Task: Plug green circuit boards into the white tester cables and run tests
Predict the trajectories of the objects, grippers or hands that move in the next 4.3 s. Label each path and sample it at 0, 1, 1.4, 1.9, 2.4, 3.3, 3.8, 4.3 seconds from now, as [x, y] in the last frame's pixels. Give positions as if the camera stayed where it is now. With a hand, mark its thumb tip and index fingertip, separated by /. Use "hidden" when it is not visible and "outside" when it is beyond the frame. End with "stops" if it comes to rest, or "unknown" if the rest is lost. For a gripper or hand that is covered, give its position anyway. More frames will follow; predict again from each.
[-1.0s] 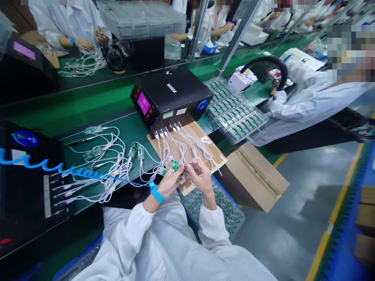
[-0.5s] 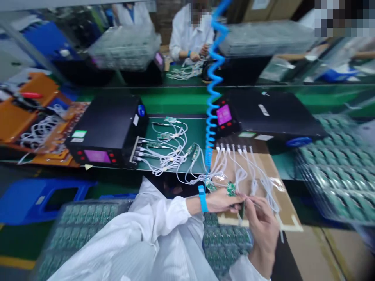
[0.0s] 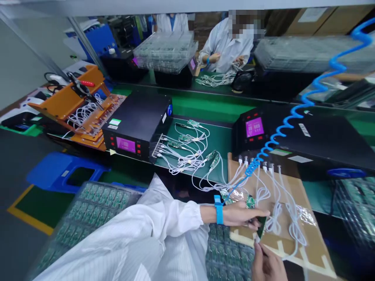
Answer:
green circuit board: [250, 202] [259, 192] [283, 224] [278, 221] [277, 219] [276, 224] [293, 232] [292, 228]
green circuit board: [261, 226] [239, 214] [239, 218] stops
white tester cable: [295, 229] [295, 229] [295, 229] [300, 229] [302, 229] [302, 229] [303, 228] [313, 217]
left hand: [278, 216]/[264, 219] [277, 200]/[270, 197] [303, 230]/[286, 215] [305, 228]/[286, 216] [302, 225]/[284, 212] [299, 230]/[282, 214] [314, 236]/[292, 223] [310, 232]/[292, 223]

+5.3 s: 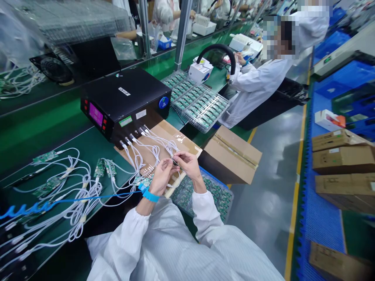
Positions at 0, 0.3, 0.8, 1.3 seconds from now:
green circuit board: [175, 162] [176, 162] [174, 159] [178, 150]
left hand: [174, 160]/[172, 161] [176, 159]/[172, 160] [173, 156]/[171, 157] [149, 149]/[149, 144]
right hand: [174, 157]/[174, 156] [174, 158]/[174, 156] [175, 158]/[173, 152] [184, 161]/[182, 158]

